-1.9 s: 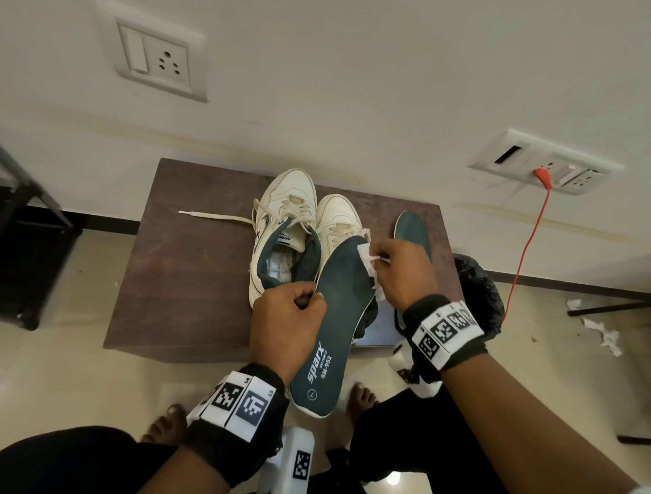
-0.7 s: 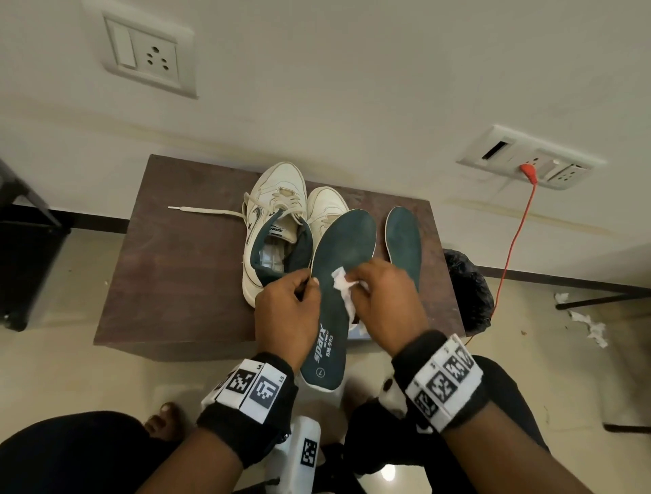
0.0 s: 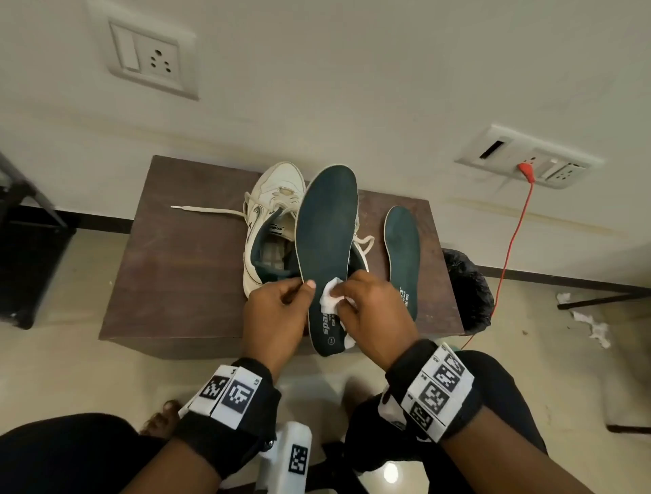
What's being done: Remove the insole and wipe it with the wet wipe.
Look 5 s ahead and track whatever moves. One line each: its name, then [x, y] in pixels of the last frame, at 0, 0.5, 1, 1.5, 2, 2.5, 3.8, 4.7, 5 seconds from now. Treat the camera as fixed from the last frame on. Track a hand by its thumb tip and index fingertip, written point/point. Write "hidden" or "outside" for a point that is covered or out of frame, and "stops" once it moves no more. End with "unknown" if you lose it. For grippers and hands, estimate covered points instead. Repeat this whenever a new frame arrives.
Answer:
dark green insole: [327, 255] [324, 262] [333, 263] [335, 260] [340, 264] [348, 261] [337, 250] [345, 253] [347, 252]
white wet wipe: [331, 295] [316, 291] [307, 268] [320, 271] [322, 316] [314, 336] [306, 310] [333, 290] [318, 299]
left hand: [312, 279]/[320, 280] [304, 315]/[325, 313] [299, 312]/[320, 310] [301, 310]/[322, 304] [306, 312]/[325, 309] [304, 305]/[317, 292] [305, 300]/[316, 286] [304, 297]/[322, 288] [303, 295]/[322, 283]
right hand: [343, 304]/[332, 299] [329, 297]/[316, 288] [320, 272]/[307, 266] [333, 274]/[320, 268] [334, 316]/[319, 315] [334, 345]/[313, 341] [316, 318]/[308, 320] [344, 289]/[332, 286] [332, 301]/[318, 297]

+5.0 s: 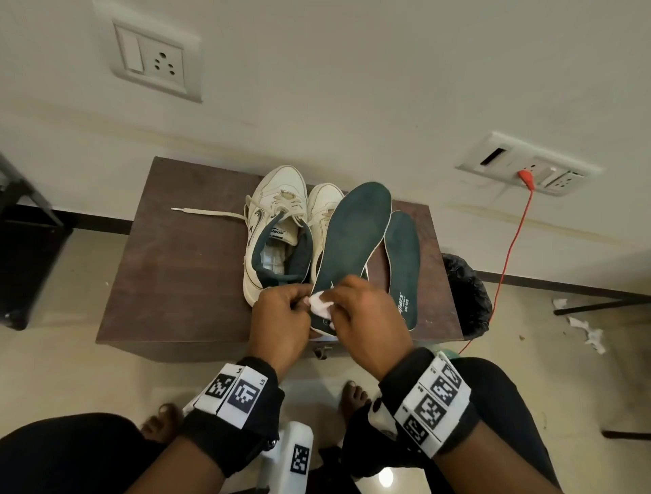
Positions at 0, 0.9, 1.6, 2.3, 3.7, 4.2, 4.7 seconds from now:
dark green insole: [349, 257] [350, 253] [349, 253] [350, 248] [347, 231] stops
white wet wipe: [319, 305] [376, 294] hidden hidden hidden hidden [376, 297]
white sneaker with green lining: [278, 234] [278, 234] [278, 234] [281, 238] [257, 248] stops
left hand: [304, 300]/[324, 288] [314, 300]/[332, 285] [341, 316]/[358, 310] [275, 244]/[285, 225] [225, 245]/[211, 229] [230, 255]/[227, 256] [235, 256]/[234, 253]
right hand: [334, 306]/[320, 302] [390, 292]/[384, 282] [332, 281]/[351, 259] [342, 275]/[351, 258] [302, 249]/[303, 252] [300, 246]/[298, 247] [268, 264]/[269, 258]

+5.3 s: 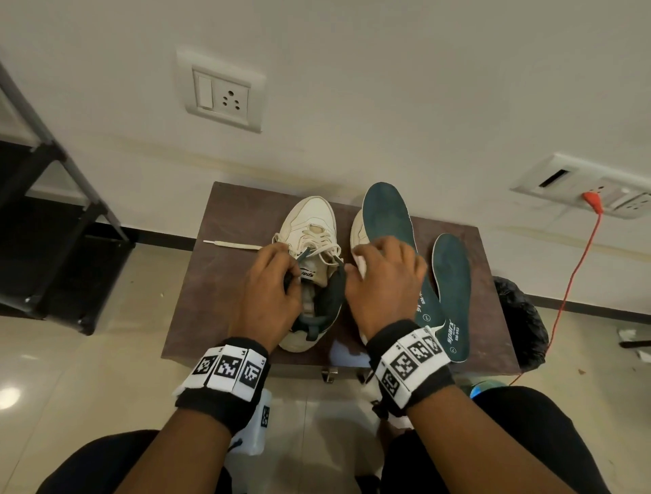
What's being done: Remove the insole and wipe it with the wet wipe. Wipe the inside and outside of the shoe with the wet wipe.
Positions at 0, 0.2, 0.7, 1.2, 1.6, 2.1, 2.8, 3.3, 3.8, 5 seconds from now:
dark green insole: [397, 244] [397, 251] [455, 259] [465, 289] [463, 295] stops
white wet wipe: [425, 325] [425, 325] [425, 325] [425, 325] [420, 338] [354, 257] [338, 248] [337, 282] [333, 248] [339, 247]
white sneaker with green lining: [309, 272] [314, 268] [316, 264] [315, 264] [311, 269] [329, 277] [338, 255] [334, 285] [330, 277] [332, 261]
left hand: [296, 279]/[296, 277] [320, 279]/[316, 276] [352, 286]/[338, 292] [353, 297]/[330, 294] [327, 296]/[315, 303] [320, 307]/[320, 272] [327, 282]/[321, 245] [323, 300]/[326, 262] [319, 298]/[329, 250] [309, 284]/[318, 251]
right hand: [350, 267]/[354, 257] [371, 276]/[396, 252] [438, 268]/[463, 258] [446, 291]/[459, 289] [423, 325]/[418, 324] [349, 253]/[341, 233] [344, 255]/[342, 242] [340, 285]/[334, 272] [342, 249]/[334, 239] [349, 251]/[342, 244]

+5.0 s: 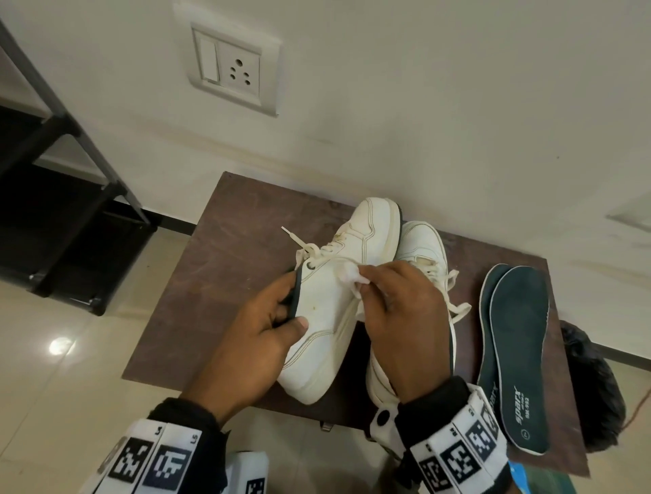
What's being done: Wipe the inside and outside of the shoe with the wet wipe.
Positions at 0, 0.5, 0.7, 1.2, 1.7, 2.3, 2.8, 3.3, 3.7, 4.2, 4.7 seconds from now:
white wet wipe: [352, 276] [342, 284] [341, 283] [346, 284] [324, 324] [340, 305] [351, 289] [354, 276] [315, 320] [315, 324] [319, 314]
white sneaker with green lining: [339, 295] [326, 293] [322, 292] [334, 279] [327, 271] [333, 272] [346, 273] [342, 271] [334, 256] stops
left hand: [306, 318]/[320, 279] [289, 308]/[297, 274] [284, 305]/[296, 296] [309, 298]/[322, 298] [306, 327]/[297, 338] [323, 313]/[339, 288] [343, 321]/[361, 296] [337, 345]/[358, 301] [328, 323]/[351, 280] [328, 313]/[344, 263] [326, 314]/[334, 258]
right hand: [365, 281]/[358, 270] [353, 288]/[344, 276] [352, 287]/[343, 277] [357, 287]/[346, 275] [331, 327]/[317, 320] [356, 307]/[338, 295] [366, 287]/[347, 273] [366, 279]/[354, 265] [337, 315]/[311, 310] [342, 322]/[317, 315] [346, 312]/[322, 304]

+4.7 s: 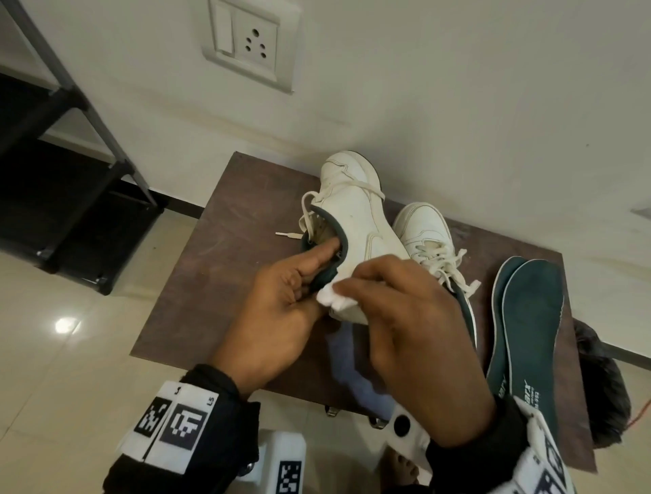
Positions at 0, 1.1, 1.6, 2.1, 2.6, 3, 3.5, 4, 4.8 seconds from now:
white wet wipe: [334, 297] [374, 280] [384, 274] [430, 312] [462, 323] [479, 278] [484, 339] [440, 379] [456, 313]
white sneaker with green lining: [352, 236] [346, 249] [338, 281] [356, 324] [357, 316] [364, 301] [361, 326] [353, 309] [369, 334]
left hand: [339, 298]/[352, 240] [311, 282]/[327, 243] [305, 278]/[305, 224] [332, 271]/[357, 250] [322, 254]/[347, 223] [365, 302]/[359, 188] [363, 296]/[381, 275] [340, 280]/[356, 242] [411, 317]/[414, 273]
right hand: [362, 295]/[337, 287] [396, 277]/[370, 266] [411, 283]/[385, 266] [460, 323]/[429, 304] [496, 348]/[469, 307] [521, 301]/[486, 272] [476, 349]/[458, 313] [445, 396]/[429, 357] [488, 314]/[473, 293]

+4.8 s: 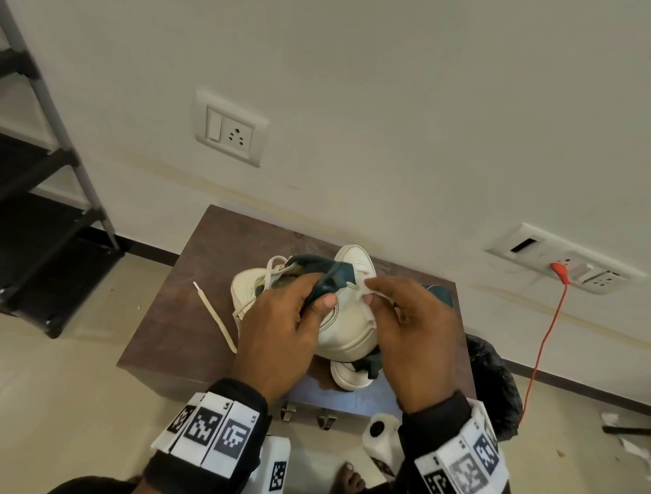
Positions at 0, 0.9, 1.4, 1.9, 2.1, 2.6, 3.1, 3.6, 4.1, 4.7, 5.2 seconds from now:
white wet wipe: [358, 296] [355, 294] [355, 305] [341, 309] [314, 317] [293, 300] [288, 293] [281, 313] [306, 315] [317, 312] [313, 340]
white sneaker with green lining: [310, 308] [305, 316] [295, 313] [284, 321] [275, 346] [263, 333] [269, 337] [287, 360] [284, 356] stops
left hand: [331, 293]/[335, 275] [338, 287]/[338, 274] [348, 278]/[350, 272] [327, 307]/[326, 314] [305, 309]/[308, 312] [283, 297]/[300, 298] [279, 288]/[290, 305] [276, 291]/[279, 314] [276, 298]/[294, 304] [278, 301]/[295, 304] [275, 291]/[292, 289]
right hand: [374, 296]/[365, 284] [368, 307]/[354, 296] [365, 301]/[351, 291] [349, 307]/[340, 296] [321, 318]/[311, 309] [304, 302]/[296, 293] [298, 296]/[291, 289] [290, 320]/[277, 313] [307, 309]/[298, 305] [317, 308]/[309, 301] [307, 328]/[299, 322]

